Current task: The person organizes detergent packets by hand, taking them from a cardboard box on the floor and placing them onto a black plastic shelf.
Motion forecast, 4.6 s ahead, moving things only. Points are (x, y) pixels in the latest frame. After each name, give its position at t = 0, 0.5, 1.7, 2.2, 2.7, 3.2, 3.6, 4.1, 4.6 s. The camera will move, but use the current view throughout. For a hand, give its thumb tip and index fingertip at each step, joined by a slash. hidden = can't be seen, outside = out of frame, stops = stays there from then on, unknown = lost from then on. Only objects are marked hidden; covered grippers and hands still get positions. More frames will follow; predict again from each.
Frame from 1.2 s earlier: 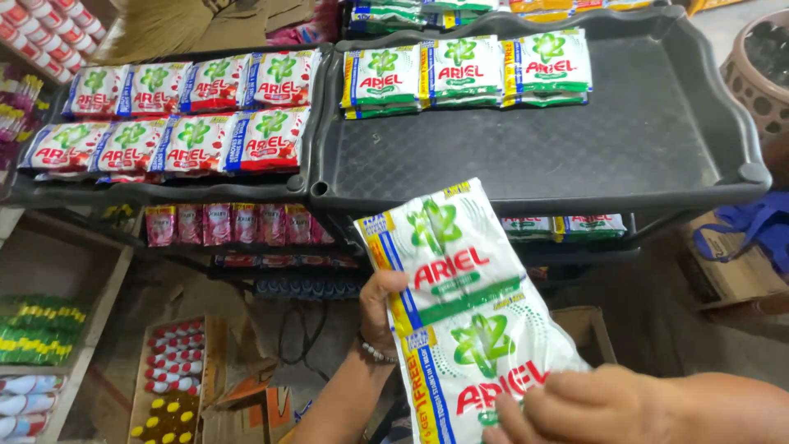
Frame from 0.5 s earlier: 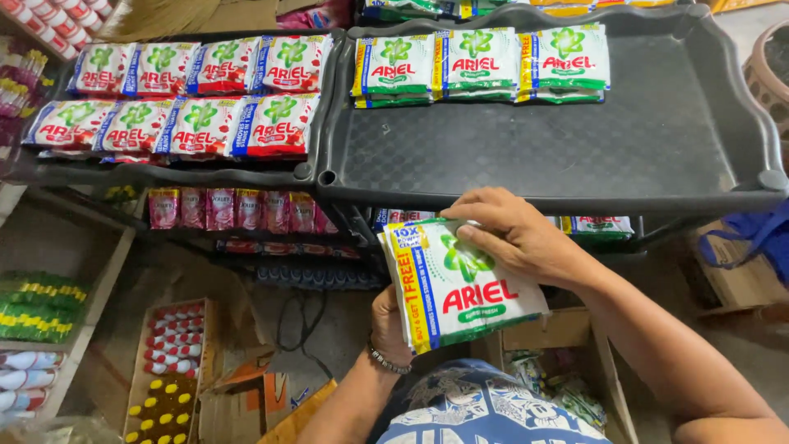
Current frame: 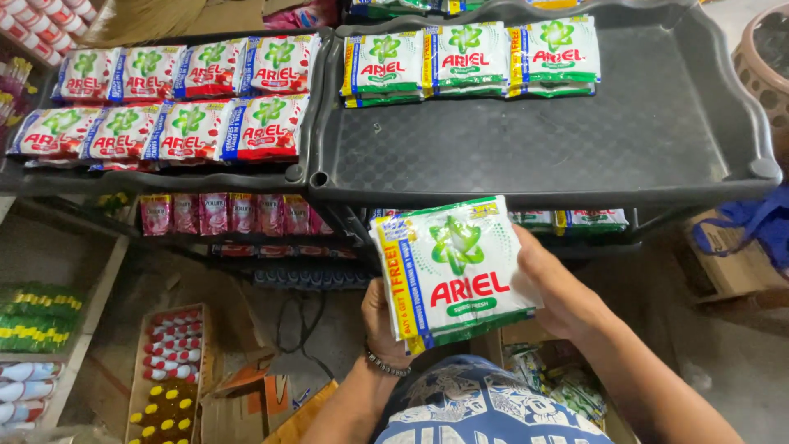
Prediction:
green and white Ariel detergent packet strip: (456, 271) (461, 278) (475, 290) (477, 292) (475, 304) (463, 282) (484, 257) (549, 188) (668, 84)
left hand: (393, 287)/(403, 294) (421, 283)/(423, 268) (436, 283)/(438, 262) (422, 271)/(437, 262) (430, 268)/(433, 282) (420, 242)/(424, 250) (454, 257)/(448, 240) (526, 182)/(518, 176) (643, 85)/(615, 90)
right hand: (516, 244)/(493, 214) (499, 292)/(503, 228) (514, 268)/(508, 250) (517, 266)/(509, 254) (517, 253)/(508, 272) (478, 279)/(491, 250) (506, 240)/(513, 227) (587, 179)/(576, 171) (705, 74)/(708, 69)

